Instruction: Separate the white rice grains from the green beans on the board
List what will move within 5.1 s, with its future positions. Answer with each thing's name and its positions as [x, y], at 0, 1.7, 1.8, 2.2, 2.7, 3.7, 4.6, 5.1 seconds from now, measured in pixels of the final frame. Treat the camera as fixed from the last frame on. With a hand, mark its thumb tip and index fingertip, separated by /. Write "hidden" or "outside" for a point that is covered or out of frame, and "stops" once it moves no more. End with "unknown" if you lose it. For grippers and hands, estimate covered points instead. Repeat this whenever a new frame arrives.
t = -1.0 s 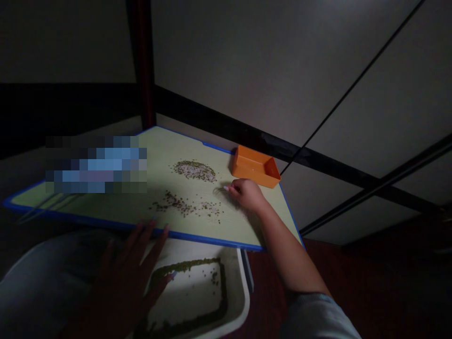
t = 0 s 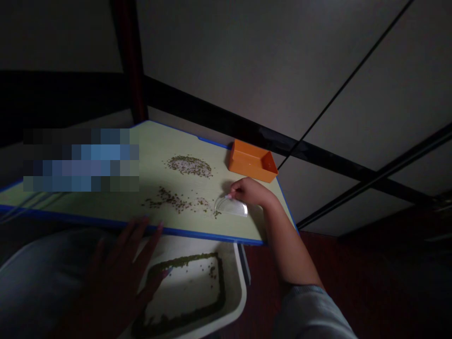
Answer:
clear plastic protractor: [231, 205] [236, 210] [235, 210] [238, 209] [240, 209] [241, 207] [235, 207] [237, 210]
right hand: [228, 196]/[234, 201] [231, 202]/[238, 205] [231, 202]/[238, 205] [234, 202]/[241, 205] [236, 202]/[244, 205] [238, 200]/[244, 203] [230, 199]/[238, 202] [231, 203]/[239, 204]

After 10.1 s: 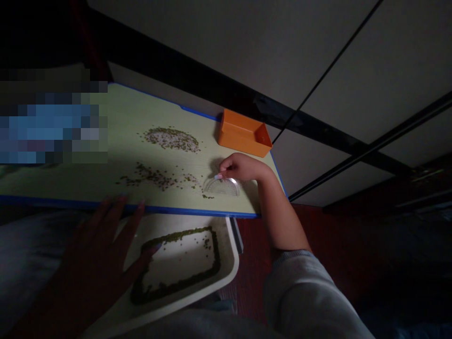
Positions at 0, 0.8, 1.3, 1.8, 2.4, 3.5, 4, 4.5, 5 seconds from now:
clear plastic protractor: [222, 186] [221, 186] [224, 184] [223, 185] [221, 186] [215, 197] [214, 200] [211, 200] [217, 179]
small cluster of green beans: [208, 197] [208, 197] [208, 197] [208, 197] [208, 197] [206, 207] [205, 211] hidden hidden
right hand: [217, 178]/[228, 181] [216, 179]/[228, 180] [219, 178]/[231, 179] [218, 178]/[230, 179] [216, 180]/[227, 182] [210, 189]/[223, 189] [208, 192]/[220, 193] [208, 191]/[220, 193] [219, 169]/[228, 176]

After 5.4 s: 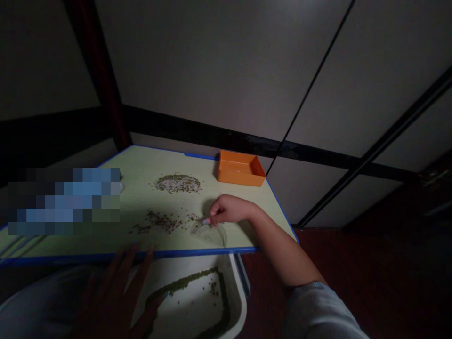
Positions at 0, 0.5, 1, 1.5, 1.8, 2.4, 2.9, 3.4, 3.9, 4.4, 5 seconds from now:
clear plastic protractor: [208, 231] [209, 230] [215, 227] [219, 225] [221, 223] [223, 218] [220, 217] stops
right hand: [207, 225]/[216, 228] [208, 223]/[218, 225] [215, 220]/[225, 222] [217, 218]/[227, 220] [219, 216]/[228, 218] [223, 209]/[231, 213] [220, 210]/[229, 213] stops

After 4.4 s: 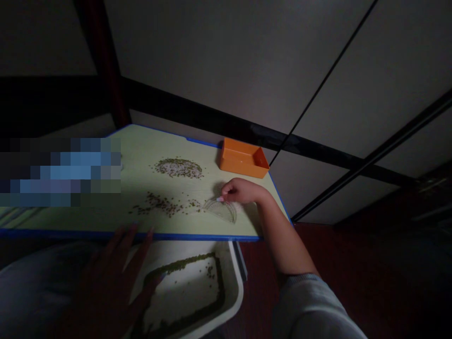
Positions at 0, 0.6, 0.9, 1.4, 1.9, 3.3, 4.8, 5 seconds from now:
clear plastic protractor: [220, 207] [220, 207] [217, 207] [217, 206] [219, 206] [231, 192] [218, 195] [218, 195]
right hand: [220, 201]/[229, 204] [219, 200]/[229, 203] [216, 200]/[227, 204] [217, 199]/[227, 202] [219, 197]/[229, 201] [231, 180]/[238, 187] [219, 187]/[227, 193] [217, 186]/[225, 193]

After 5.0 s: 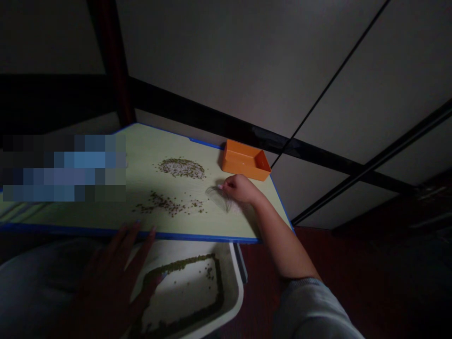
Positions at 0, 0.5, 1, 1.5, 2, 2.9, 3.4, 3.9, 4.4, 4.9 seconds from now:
clear plastic protractor: [220, 196] [217, 198] [211, 197] [203, 202] [207, 203] [222, 206] stops
right hand: [220, 187]/[227, 195] [214, 192]/[222, 198] [213, 193]/[221, 197] [203, 198]/[216, 201] [208, 200]/[222, 201] [220, 205]/[231, 203] stops

